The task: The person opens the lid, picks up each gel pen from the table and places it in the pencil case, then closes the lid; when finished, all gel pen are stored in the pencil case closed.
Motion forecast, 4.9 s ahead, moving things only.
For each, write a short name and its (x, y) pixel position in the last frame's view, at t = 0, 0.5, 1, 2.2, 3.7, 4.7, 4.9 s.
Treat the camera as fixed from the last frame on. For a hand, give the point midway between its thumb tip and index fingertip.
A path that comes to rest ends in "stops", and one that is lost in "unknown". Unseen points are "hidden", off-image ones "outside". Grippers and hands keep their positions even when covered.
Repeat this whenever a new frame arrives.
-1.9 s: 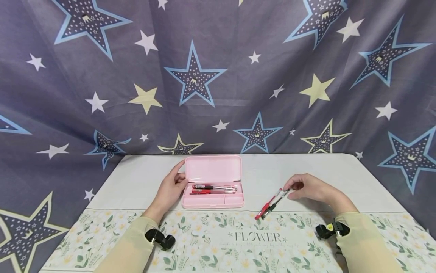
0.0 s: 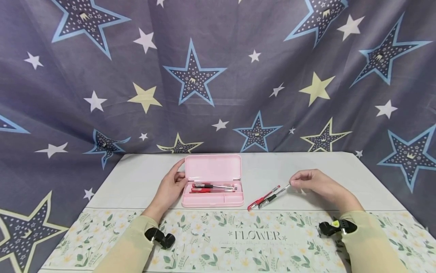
black gel pen: (275, 196) (268, 194) (261, 184) (224, 181) (210, 191) stops
right hand: (285, 183) (280, 180) (273, 174) (241, 174) (225, 188) (232, 184) (237, 181)

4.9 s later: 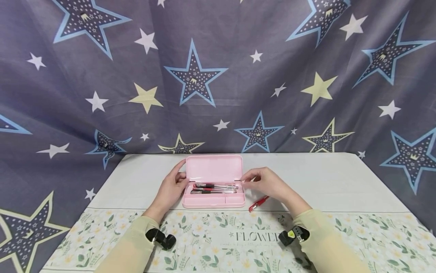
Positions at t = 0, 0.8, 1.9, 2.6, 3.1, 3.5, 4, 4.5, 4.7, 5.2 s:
red gel pen: (264, 199) (264, 199) (264, 199) (264, 199) (266, 198) (266, 198) (265, 197) (267, 189) (267, 186) (255, 181)
right hand: (238, 182) (258, 181) (272, 181) (272, 186) (274, 188) (275, 190) (276, 189) (280, 180) (280, 179) (268, 175)

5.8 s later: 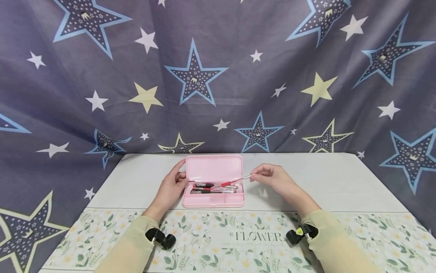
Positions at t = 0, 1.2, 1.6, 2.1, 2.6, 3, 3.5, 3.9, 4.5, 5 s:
red gel pen: (232, 182) (214, 184) (214, 185) (214, 186) (215, 187) (214, 187) (214, 187) (214, 187) hidden hidden
pink pencil case with hinged lid: (214, 182) (214, 182) (214, 182) (214, 182) (214, 182) (214, 182) (213, 185) (213, 188) (213, 192) (213, 193)
left hand: (183, 168) (183, 168) (183, 168) (183, 168) (183, 166) (181, 164) (179, 165) (180, 167) (188, 178) (196, 182)
right hand: (247, 175) (227, 183) (229, 185) (229, 185) (230, 184) (237, 181) (243, 166) (238, 167) (231, 175) (223, 182)

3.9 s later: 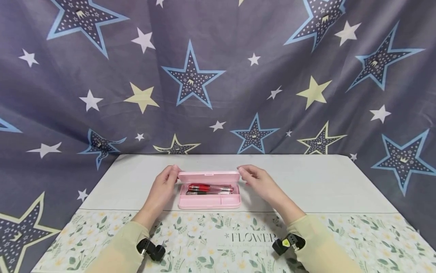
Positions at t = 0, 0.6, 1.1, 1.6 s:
left hand: (176, 168) (185, 179) (192, 183) (195, 188)
right hand: (234, 168) (228, 176) (219, 183) (217, 188)

